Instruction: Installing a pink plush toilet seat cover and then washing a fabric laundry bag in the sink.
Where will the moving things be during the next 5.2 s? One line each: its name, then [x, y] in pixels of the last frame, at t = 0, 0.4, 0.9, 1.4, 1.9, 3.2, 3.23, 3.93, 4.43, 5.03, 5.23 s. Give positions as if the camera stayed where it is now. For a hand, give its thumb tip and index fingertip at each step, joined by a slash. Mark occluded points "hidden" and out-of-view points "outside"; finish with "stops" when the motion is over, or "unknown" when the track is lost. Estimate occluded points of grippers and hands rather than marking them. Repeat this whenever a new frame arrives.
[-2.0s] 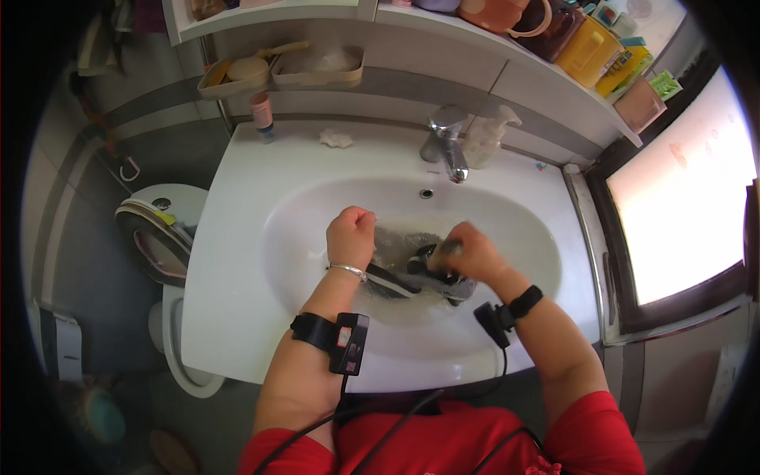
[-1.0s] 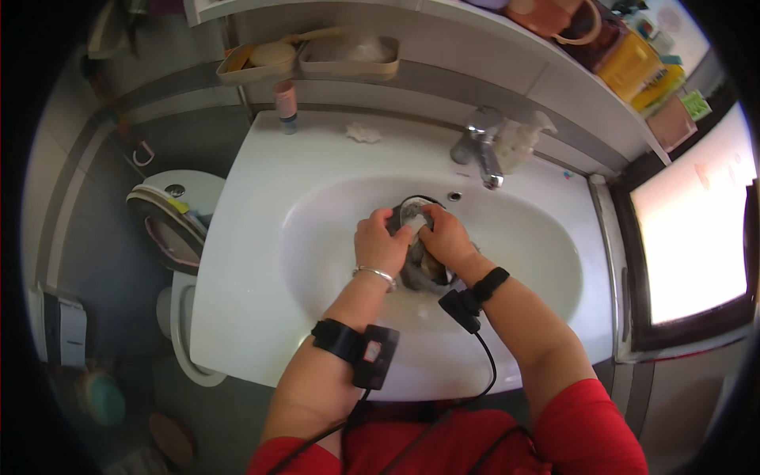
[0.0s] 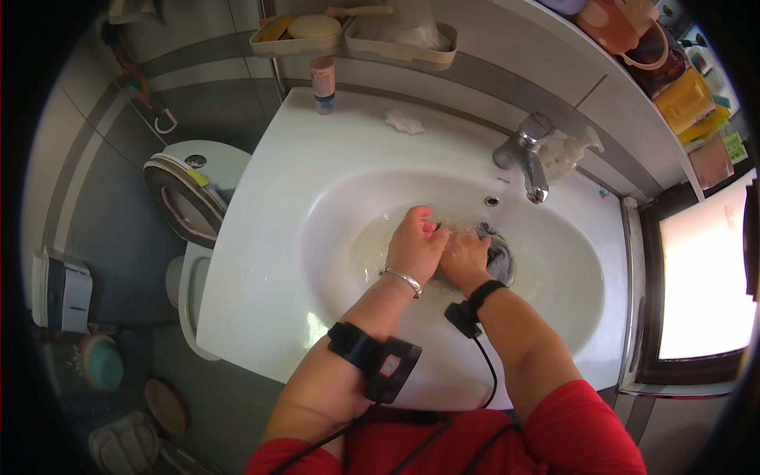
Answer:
gray fabric cover with black zipper trim: [481, 255] [459, 264] [452, 260] [447, 246] [474, 257] [496, 261] [494, 262] [479, 273] [468, 271] [473, 272] [476, 277]
left hand: [443, 230]/[426, 212] [449, 245]/[434, 210] [422, 248]/[418, 229] [414, 239]/[412, 211] [422, 229]/[411, 218] [467, 245]/[468, 228] [468, 249]/[470, 230] [453, 227]/[466, 230] [452, 232]/[451, 217] [452, 247]/[453, 220] [460, 249]/[464, 212]
right hand: [436, 248]/[449, 237] [461, 252]/[466, 230] [438, 305]/[454, 253] [465, 259]/[462, 231] [530, 265]/[526, 240] [523, 231]/[504, 231] [520, 229]/[502, 230] [488, 238]/[506, 216] [490, 241]/[481, 240] [502, 241]/[497, 239] [497, 244]/[495, 240]

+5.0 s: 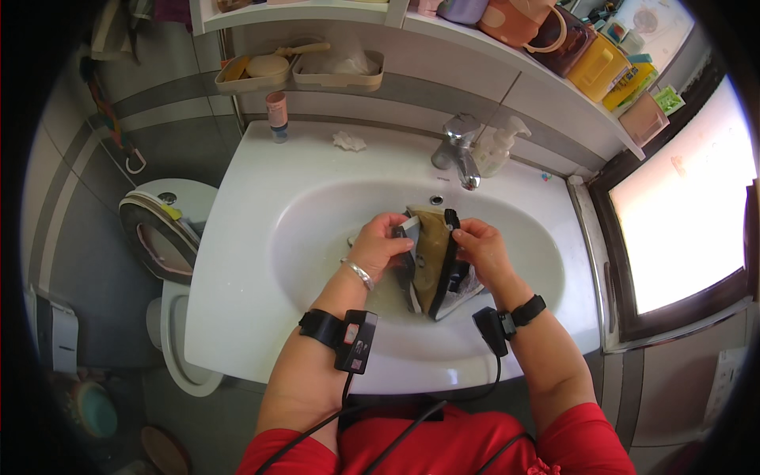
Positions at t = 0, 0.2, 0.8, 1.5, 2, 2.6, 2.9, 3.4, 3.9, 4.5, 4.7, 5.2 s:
gray fabric cover with black zipper trim: [432, 264] [435, 266] [431, 279] [410, 252] [418, 245] [470, 234] [469, 249] [435, 262] [413, 272] [424, 267] [446, 270] [451, 280]
left hand: [409, 244]/[408, 221] [416, 243]/[415, 211] [420, 248]/[422, 226] [345, 199]/[340, 202] [340, 193]/[337, 196] [367, 195]/[369, 191] [354, 196]/[354, 187] [356, 197]/[344, 192] [349, 224]/[344, 210] [368, 229]/[373, 206] [387, 257]/[404, 248] [424, 255]/[428, 251]
right hand: [454, 232]/[449, 231] [449, 234]/[447, 231] [433, 251]/[431, 242] [440, 317]/[452, 286] [483, 257]/[484, 244] [575, 186]/[582, 177] [567, 207]/[576, 197] [523, 290]/[524, 276] [421, 251]/[415, 225] [461, 238]/[468, 224] [497, 240]/[510, 231] [419, 306]/[411, 302]

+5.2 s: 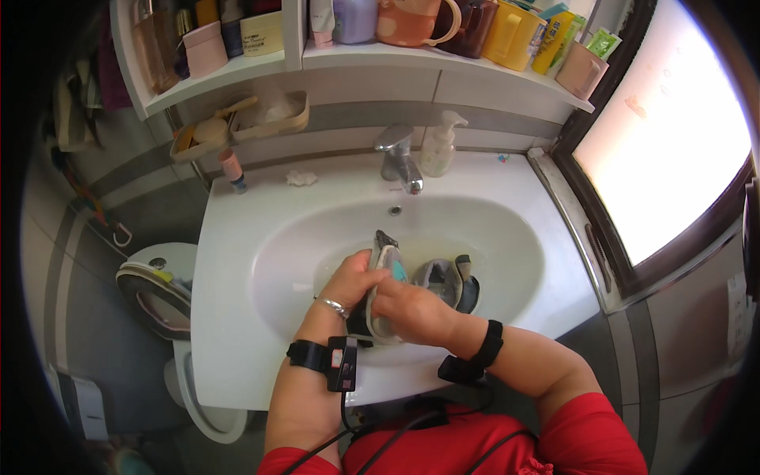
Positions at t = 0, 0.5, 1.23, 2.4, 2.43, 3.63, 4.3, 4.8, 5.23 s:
gray fabric cover with black zipper trim: [418, 285] [398, 298] [396, 289] [392, 297] stops
left hand: [387, 267]/[392, 262] [373, 283]/[392, 272] [363, 259]/[363, 253] [390, 264]/[396, 262] [390, 263]/[396, 262] [365, 253]/[375, 261] stops
right hand: [391, 316]/[381, 314] [400, 256]/[388, 243] [410, 249]/[419, 243] [398, 257]/[398, 249] [399, 257]/[398, 249] [400, 236]/[392, 234] [386, 260]/[388, 260] stops

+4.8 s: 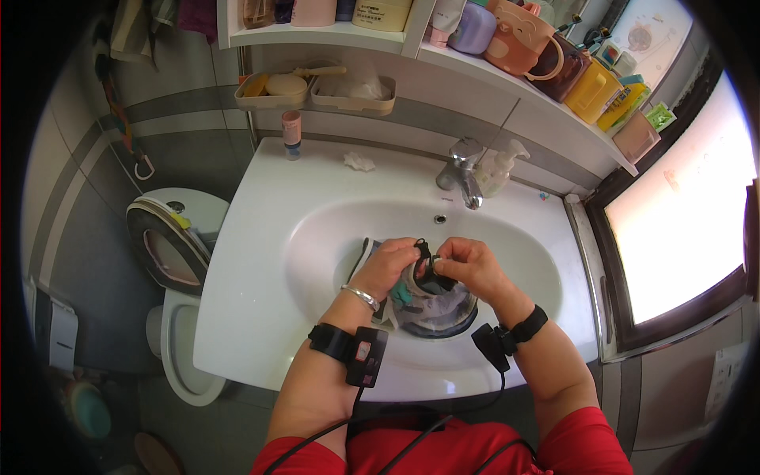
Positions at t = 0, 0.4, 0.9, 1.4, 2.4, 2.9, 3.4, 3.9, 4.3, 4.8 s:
left hand: [418, 251]/[425, 261] [417, 253]/[424, 263] [419, 253]/[424, 266] [420, 255]/[423, 268] [418, 260]/[425, 268] [426, 266]/[430, 273] [424, 265]/[432, 271] [424, 270]/[434, 275] [427, 270]/[432, 278] [434, 279]/[433, 287]

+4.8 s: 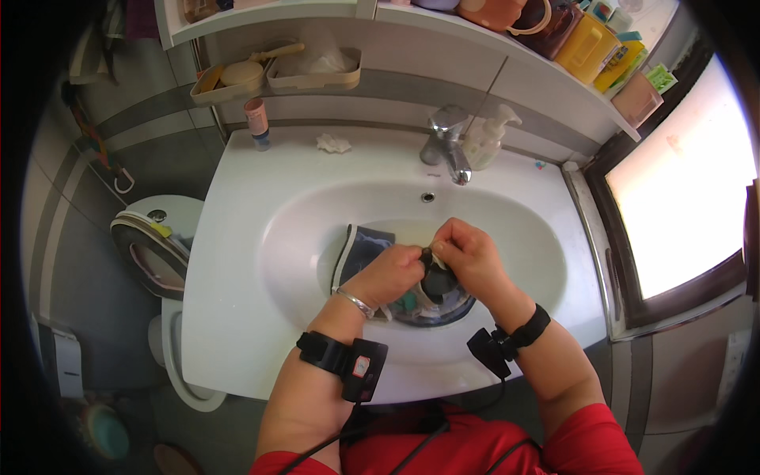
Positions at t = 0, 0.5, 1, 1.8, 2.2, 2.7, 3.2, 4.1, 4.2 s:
gray fabric cover with black zipper trim: [418, 292] [414, 277] [417, 261] [407, 270] [406, 281] [407, 280] [408, 283] [415, 269] [415, 271]
left hand: [423, 267]/[423, 275] [381, 235]/[394, 234] [354, 216]/[366, 219] [375, 223]/[386, 215] [400, 233]/[402, 218] [386, 218]/[387, 226] [394, 225]/[390, 234] [330, 205]/[327, 217] [333, 208]/[328, 220]
right hand: [435, 246]/[438, 250] [432, 264]/[417, 244] [470, 236]/[478, 225] [414, 247]/[418, 240] [394, 216]/[410, 224] [406, 238]/[407, 240] [407, 235]/[412, 240] [497, 251]/[498, 258] [494, 249]/[496, 258]

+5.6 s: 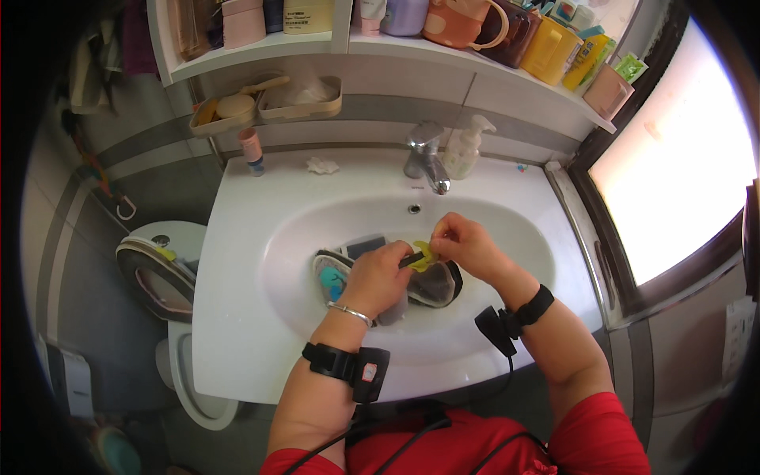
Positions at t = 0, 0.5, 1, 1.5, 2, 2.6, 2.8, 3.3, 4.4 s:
gray fabric cover with black zipper trim: [404, 280] [394, 283] [396, 283] [397, 283] [406, 272] [426, 226] [416, 245] [404, 273] [405, 277]
left hand: [410, 269]/[408, 254] [398, 262]/[397, 250] [401, 264]/[403, 252] [409, 274]/[409, 261] [408, 258]/[401, 251] [368, 232]/[362, 223] [394, 253]/[379, 207] [405, 253]/[387, 257] [412, 257]/[398, 234]
right hand: [434, 247]/[441, 247] [430, 296]/[424, 290] [421, 268]/[434, 264] [419, 268]/[433, 263] [459, 226]/[466, 228] [518, 137]/[526, 149] [458, 171]/[467, 168] [430, 215]/[437, 214] [432, 220]/[441, 216]

